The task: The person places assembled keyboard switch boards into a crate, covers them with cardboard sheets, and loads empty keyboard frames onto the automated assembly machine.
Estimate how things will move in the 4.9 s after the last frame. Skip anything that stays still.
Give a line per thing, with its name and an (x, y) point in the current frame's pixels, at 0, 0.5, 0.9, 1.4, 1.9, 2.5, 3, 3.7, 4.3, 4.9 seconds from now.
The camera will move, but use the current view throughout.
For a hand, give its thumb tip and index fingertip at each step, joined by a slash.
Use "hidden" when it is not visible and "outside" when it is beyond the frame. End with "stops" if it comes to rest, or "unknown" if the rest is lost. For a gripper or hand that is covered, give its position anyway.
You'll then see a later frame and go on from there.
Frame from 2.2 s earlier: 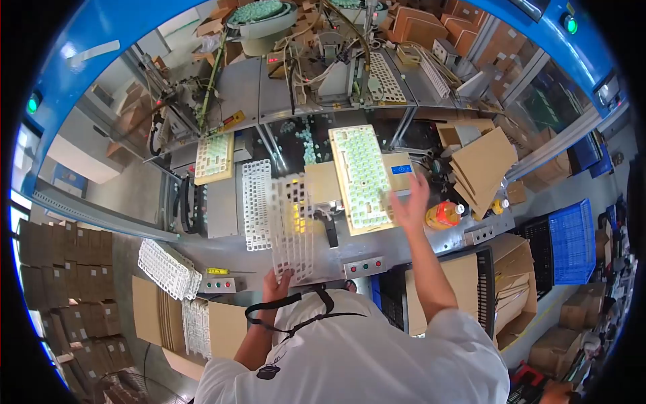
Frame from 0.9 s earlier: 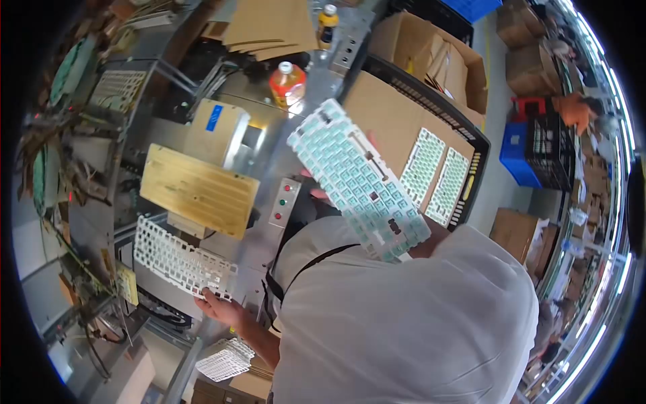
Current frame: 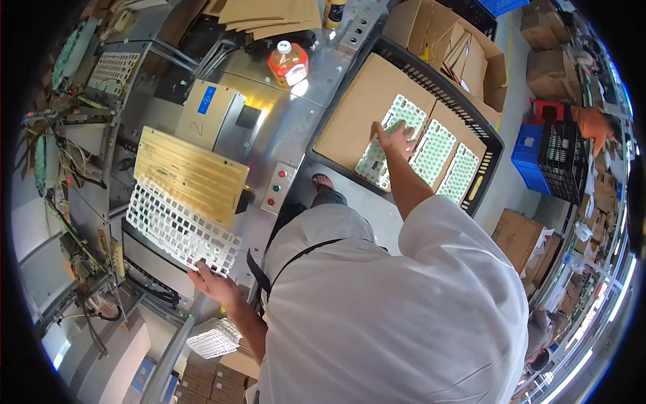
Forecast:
keyboard board with green switches: (391, 142) (387, 140) (327, 195) (327, 195) (327, 195) (412, 145) (397, 151) (385, 154) stops
white keyboard frame: (183, 228) (195, 179) (196, 170) (209, 156) (201, 161) (133, 148) stops
white keyboard frame: (183, 241) (183, 241) (183, 241) (183, 241) (183, 241) (183, 241) (183, 241) (183, 241) (183, 241) (172, 267)
left hand: (199, 264)/(193, 255) (208, 230)/(202, 223) (194, 228)/(192, 222) (190, 215)/(191, 209) (262, 222)/(259, 214) (275, 224)/(272, 216) (258, 237)/(260, 231) (246, 241)/(252, 235) (248, 255)/(252, 249) (200, 290)/(196, 298)
right hand: (375, 126)/(406, 122) (366, 123)/(377, 110) (277, 116)/(282, 92) (152, 184)/(136, 162) (217, 228)/(195, 217) (387, 141)/(412, 123) (378, 149)/(404, 132) (343, 160)/(350, 129) (312, 183)/(316, 173) (286, 222)/(286, 209)

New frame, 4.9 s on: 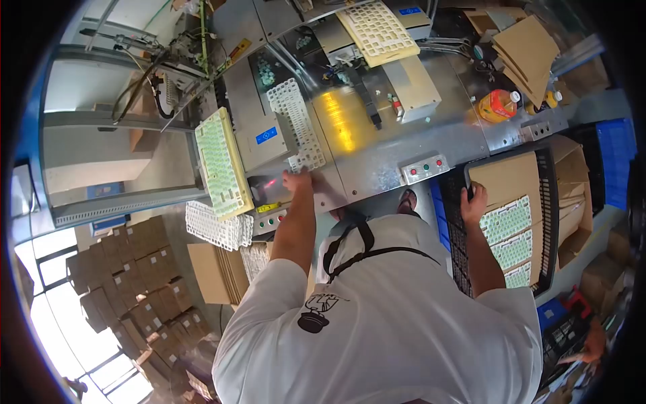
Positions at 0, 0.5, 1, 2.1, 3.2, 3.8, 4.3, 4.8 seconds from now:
keyboard board with green switches: (221, 164) (221, 164) (221, 164) (221, 164) (223, 166) (317, 156) (421, 217) (432, 211)
white keyboard frame: (298, 126) (316, 131) (309, 123) (202, 141) (218, 203) (200, 193) (231, 163) (233, 164)
left hand: (300, 169)/(284, 172) (306, 201)/(309, 197) (289, 211)/(294, 206) (208, 202)/(209, 189) (212, 234)/(213, 225) (194, 223)/(188, 209) (210, 194)/(206, 180) (216, 189)/(208, 179)
right hand: (464, 189)/(473, 180) (327, 157)/(334, 147) (319, 149)/(317, 145) (231, 217)/(217, 204) (188, 130)/(199, 121) (326, 65)/(324, 81) (435, 132)/(428, 131) (450, 147)/(442, 143)

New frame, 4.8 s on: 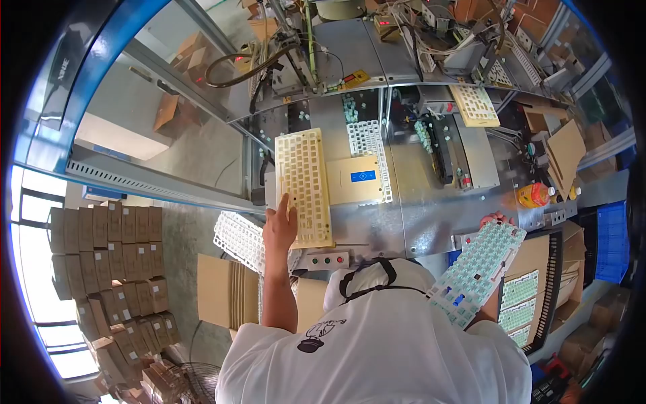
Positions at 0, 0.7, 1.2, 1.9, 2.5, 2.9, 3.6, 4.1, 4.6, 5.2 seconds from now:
keyboard board with green switches: (477, 273) (475, 273) (462, 255) (489, 251) (526, 253) stops
white keyboard frame: (303, 188) (321, 132) stops
bundle of cardboard sheets: (242, 295) (242, 295) (242, 295) (242, 295) (242, 295) (242, 295) (242, 295) (242, 295) (245, 282) (248, 289)
left hand: (291, 210)/(283, 196) (304, 254)/(303, 246) (313, 261)/(307, 247) (337, 270)/(337, 264) (430, 289)/(427, 285) (428, 279)/(426, 277) (361, 310)/(360, 306) (262, 296)/(257, 292) (250, 290)/(249, 285) (257, 292)/(256, 292)
right hand: (504, 224)/(500, 220) (508, 227)/(503, 219) (488, 220)/(479, 208) (518, 244)/(489, 224) (533, 243)/(539, 252) (504, 246)/(510, 245) (505, 246)/(511, 243) (462, 289)/(463, 286) (439, 306)/(435, 304) (444, 307)/(444, 304)

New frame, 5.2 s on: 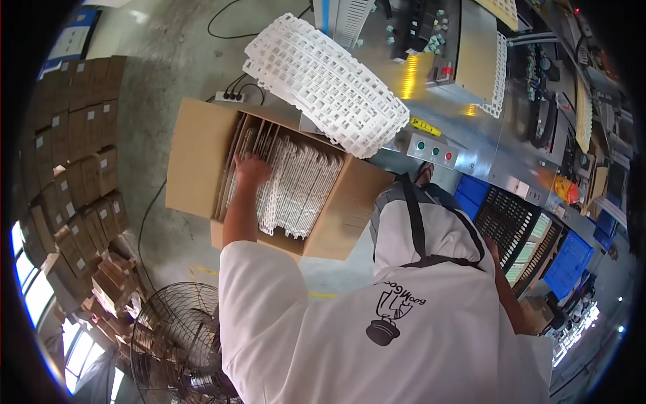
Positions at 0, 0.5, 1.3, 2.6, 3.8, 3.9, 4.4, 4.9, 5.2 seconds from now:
bundle of cardboard sheets: (247, 162) (247, 156) (438, 209) (423, 173) (609, 210) (608, 208) (603, 187) stops
left hand: (264, 168)/(259, 167) (259, 167)/(253, 170) (381, 316)/(397, 291) (165, 245)/(157, 232) (506, 196)/(513, 185) (490, 198)/(490, 186) (432, 238)/(428, 232) (467, 232)/(460, 225) (408, 216)/(404, 211)
right hand: (477, 241)/(475, 237) (479, 241)/(473, 239) (455, 227)/(444, 198) (471, 224)/(471, 201) (606, 222)/(609, 225) (608, 217)/(611, 222) (598, 189)/(600, 188) (573, 201)/(571, 196) (495, 210)/(488, 201)

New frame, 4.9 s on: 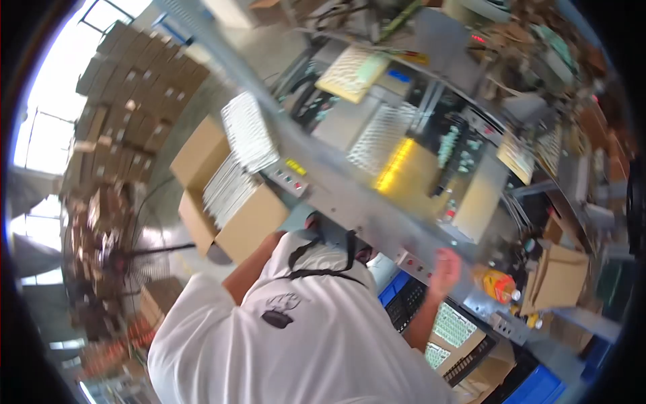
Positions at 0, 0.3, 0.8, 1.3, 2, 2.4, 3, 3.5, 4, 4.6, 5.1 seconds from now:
stack of white keyboard frames: (249, 131) (249, 131) (253, 129) (248, 128) (245, 124) (243, 117) (354, 180) (389, 160) (380, 143) (381, 149) (381, 149)
white keyboard frame: hidden hidden hidden hidden hidden hidden hidden (274, 140) (254, 166) (396, 220) (363, 227)
left hand: (288, 241)/(289, 237) (263, 220)/(265, 219) (243, 149)/(229, 145) (231, 139)/(230, 138) (230, 135)/(232, 131) (210, 157)/(209, 142) (274, 171)/(278, 166) (249, 176)/(256, 177) (243, 204)/(249, 203) (351, 215)/(357, 212) (350, 222)/(354, 217)
right hand: (444, 258)/(442, 251) (357, 264)/(360, 259) (325, 258)/(331, 263) (244, 136)/(261, 133) (238, 136)/(254, 131) (209, 132)/(232, 113) (337, 191)/(336, 181) (390, 155)/(393, 156) (405, 133)/(398, 134) (367, 228)/(371, 226) (360, 236)/(364, 230)

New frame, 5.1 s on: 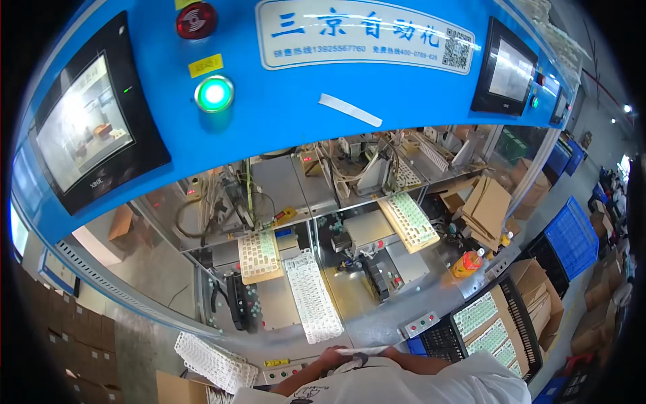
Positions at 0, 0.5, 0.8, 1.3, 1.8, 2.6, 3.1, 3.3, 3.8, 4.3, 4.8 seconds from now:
white keyboard frame: (360, 350) (363, 343) (352, 343) (336, 342) (330, 345) (340, 344) (344, 341) (340, 349) (345, 339) (351, 334) (348, 328)
left hand: (352, 356)/(349, 352) (347, 355)/(346, 349) (337, 351)/(336, 347) (343, 348)/(335, 341) (345, 350)/(338, 345) (346, 354)/(341, 346) (346, 350)/(342, 350) (351, 355)/(345, 352) (356, 354)/(348, 352) (351, 360)/(344, 357) (334, 358)/(329, 355)
right hand: (365, 357)/(362, 352) (378, 350)/(378, 346) (376, 350)/(373, 346) (374, 350)/(375, 342) (375, 345)/(377, 345) (379, 347)/(378, 346) (379, 347)/(379, 346) (379, 346)/(380, 346) (381, 347)/(381, 347) (381, 348)/(381, 347) (366, 352)/(367, 352)

